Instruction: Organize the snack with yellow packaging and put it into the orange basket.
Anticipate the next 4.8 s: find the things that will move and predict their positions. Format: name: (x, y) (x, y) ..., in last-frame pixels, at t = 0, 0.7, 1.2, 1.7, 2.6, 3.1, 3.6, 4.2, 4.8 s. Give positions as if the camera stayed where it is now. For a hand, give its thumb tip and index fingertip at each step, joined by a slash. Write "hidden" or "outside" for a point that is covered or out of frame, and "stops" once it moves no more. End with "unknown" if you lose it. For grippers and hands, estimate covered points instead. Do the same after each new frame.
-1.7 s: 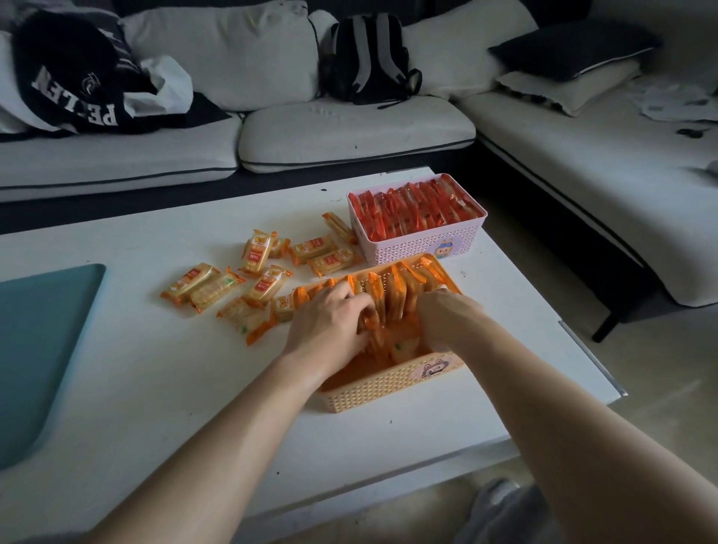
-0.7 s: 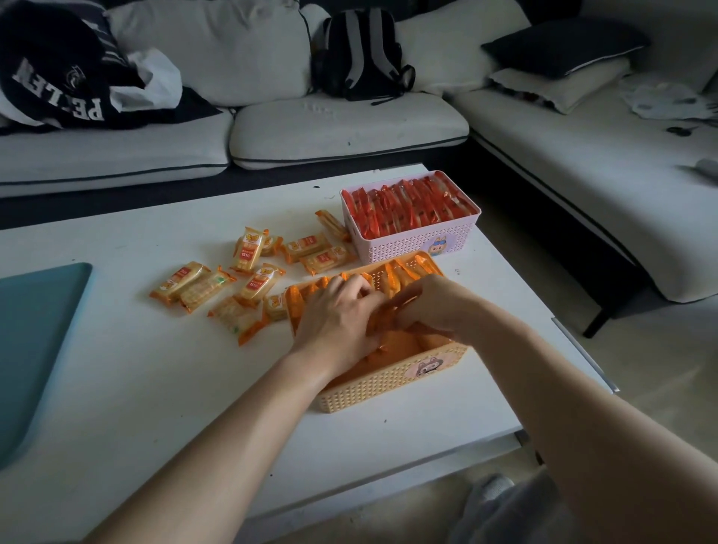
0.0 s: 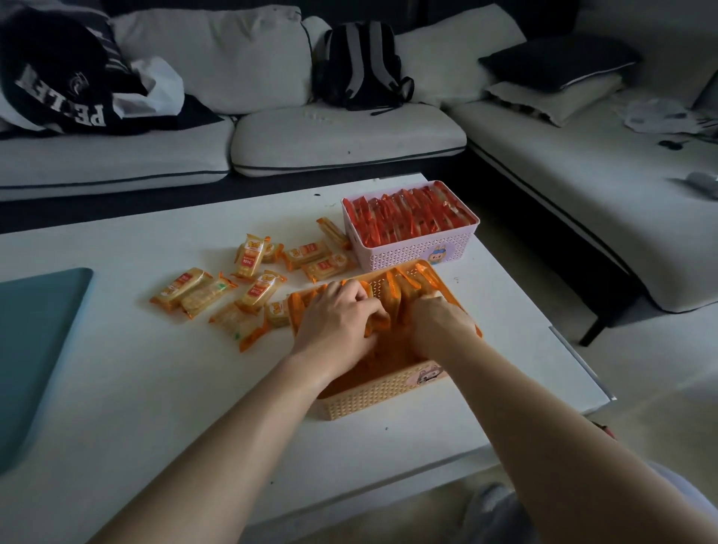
bunch of yellow snack packets: (229, 290) (229, 290) (229, 290) (229, 290) (207, 272) (216, 282) (212, 258) (217, 257) (418, 324)
yellow snack packet: (402, 325) (397, 328) (404, 319) (388, 337) hidden hidden hidden hidden hidden
left hand: (382, 328)/(386, 310) (391, 332)/(382, 307) (392, 329)/(387, 295) (313, 319)/(303, 303) (200, 282)/(164, 275) (178, 324)/(161, 286) (217, 245)/(219, 252) (244, 244)/(249, 247) (405, 290)/(363, 251)
right hand: (411, 334)/(416, 315) (398, 324)/(407, 328) (413, 327)/(413, 320) (391, 291)/(393, 287) (232, 280)/(266, 267) (248, 295)/(265, 290) (228, 255)/(228, 254) (236, 235)/(252, 238) (425, 262)/(444, 240)

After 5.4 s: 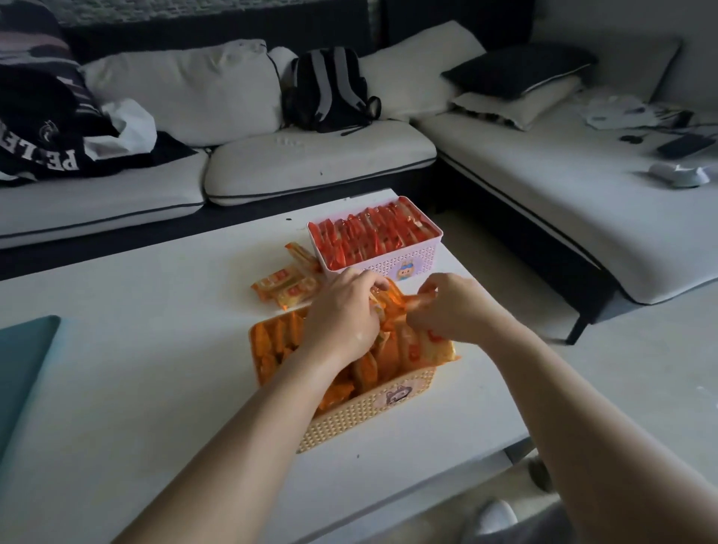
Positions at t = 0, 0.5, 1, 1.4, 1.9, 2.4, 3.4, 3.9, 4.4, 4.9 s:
bunch of yellow snack packets: (393, 342) (360, 365) stops
yellow snack packet: (413, 305) (418, 286) (428, 289) (414, 299) (385, 309) hidden hidden hidden hidden hidden
yellow snack packet: hidden (340, 330) (381, 347) (367, 360) (356, 355) (363, 286) (385, 296) (396, 274) (411, 301) (400, 316)
left hand: (370, 301)/(384, 279) (328, 336)/(357, 306) (382, 363)/(387, 344) (371, 375)/(383, 351) (361, 369)/(372, 348) (374, 287)/(365, 266) (373, 300)/(383, 298) (415, 283)/(395, 266) (395, 323)/(392, 320) (379, 319)/(383, 323)
right hand: (410, 306)/(419, 298) (409, 283)/(419, 248) (427, 276)/(420, 253) (413, 295)/(401, 261) (395, 315)/(369, 292) (409, 277)/(390, 262) (405, 303)/(395, 296) (403, 251)/(408, 249) (402, 287)/(401, 268) (398, 302)/(399, 291)

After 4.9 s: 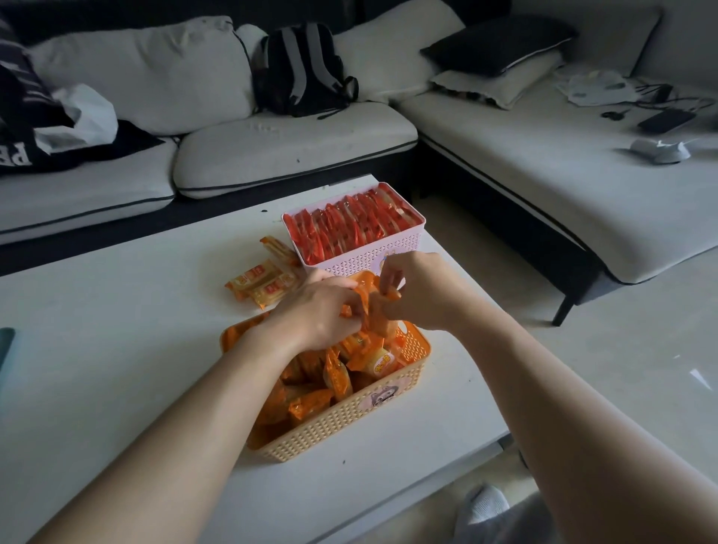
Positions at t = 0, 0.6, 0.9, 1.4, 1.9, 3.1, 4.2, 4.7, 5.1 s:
yellow snack packet: hidden hidden (365, 341) (189, 375) (214, 394) (248, 406) hidden hidden hidden
yellow snack packet: hidden hidden hidden hidden hidden (276, 387) (315, 371) (323, 382) (333, 377)
left hand: (360, 316)/(364, 320) (382, 334)/(374, 326) (387, 345)/(378, 331) (178, 360)/(170, 368) (197, 370)/(200, 368) (257, 407)/(257, 398) (286, 405)/(281, 396) (277, 393)/(294, 382) (276, 380)/(297, 385)
right hand: (379, 297)/(380, 285) (378, 307)/(374, 304) (386, 296)/(368, 295) (256, 406)/(257, 384) (301, 350)/(295, 342) (290, 337)/(302, 354) (326, 330)/(325, 338) (319, 354)/(316, 370) (332, 363)/(348, 353)

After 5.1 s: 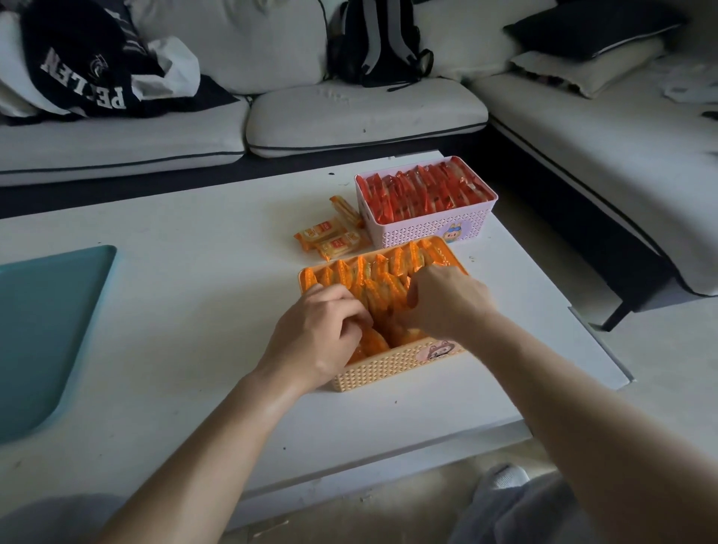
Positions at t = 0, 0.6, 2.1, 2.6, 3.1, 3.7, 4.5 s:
yellow snack packet: (319, 233) (319, 233) (319, 233) (319, 233) (312, 234) (284, 231) (359, 249)
yellow snack packet: (340, 245) (340, 245) (340, 245) (340, 245) (323, 244) (350, 234) (389, 240)
yellow snack packet: (347, 211) (347, 211) (347, 211) (347, 211) (347, 211) (328, 221) (416, 222)
left hand: (352, 315)/(369, 324) (376, 318)/(392, 320) (381, 276)/(387, 269) (304, 267)/(311, 269) (313, 248)/(317, 216) (288, 234)/(290, 231) (386, 267)/(364, 242)
right hand: (399, 312)/(415, 306) (441, 288)/(440, 304) (413, 299)/(427, 316) (416, 253)/(415, 277) (330, 239)/(316, 233) (330, 224)/(334, 222) (379, 258)/(389, 197)

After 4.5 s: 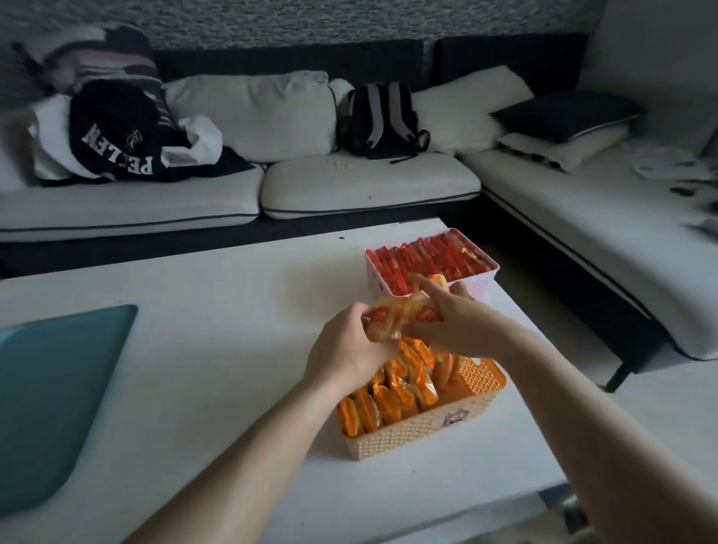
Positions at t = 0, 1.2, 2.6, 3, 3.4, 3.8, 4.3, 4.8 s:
orange basket: (415, 390) (415, 390) (415, 390) (415, 390) (415, 390) (415, 390) (415, 390) (406, 379)
yellow snack packet: (381, 321) hidden hidden (399, 323) (453, 330) (476, 329) (467, 368) hidden
yellow snack packet: (408, 312) (464, 339) (478, 355) (468, 382) hidden hidden hidden hidden
yellow snack packet: (429, 292) (471, 356) hidden hidden hidden hidden hidden hidden
left hand: (407, 339)/(386, 314) (447, 347)/(453, 324) (472, 358)/(451, 351) (405, 337)/(394, 304) (474, 347)/(458, 297) (486, 343)/(467, 324) (462, 361)/(459, 362) (395, 350)/(370, 325)
right hand: (400, 329)/(407, 271) (454, 318)/(443, 316) (483, 339)/(483, 318) (469, 394)/(458, 375) (461, 300)/(460, 321) (484, 304)/(472, 303) (469, 369)/(458, 343) (479, 332)/(472, 321)

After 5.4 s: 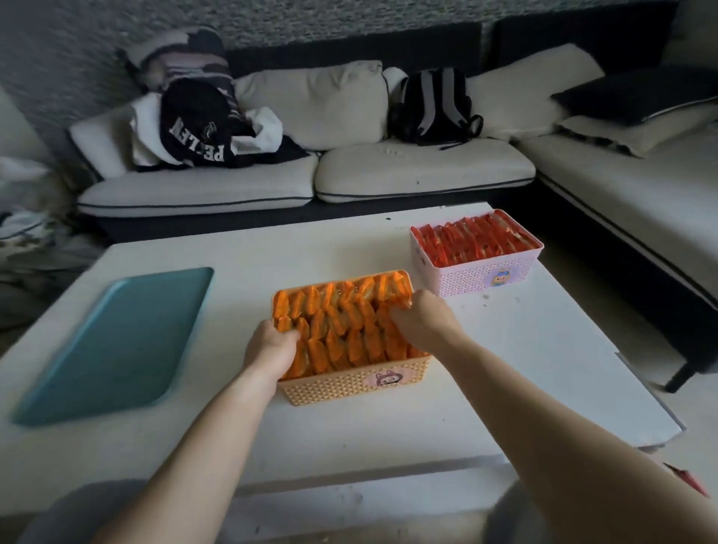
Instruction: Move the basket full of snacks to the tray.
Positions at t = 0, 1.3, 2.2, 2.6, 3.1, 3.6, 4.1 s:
orange basket: (348, 337) (153, 293) (158, 284) stops
pink basket of red snacks: (476, 252) hidden (471, 246) (467, 251) (288, 286) (80, 349) (76, 355)
left hand: (301, 331)/(298, 335) (90, 284)/(71, 272) (433, 252)/(420, 265) (418, 265)/(419, 268) (217, 299)/(231, 300) outside/(7, 369) (17, 359)/(11, 371)
right hand: (399, 305)/(395, 316) (166, 280)/(182, 279) (516, 244)/(537, 229) (507, 240)/(509, 246) (344, 260)/(343, 277) (155, 321)/(164, 316) (141, 333)/(159, 324)

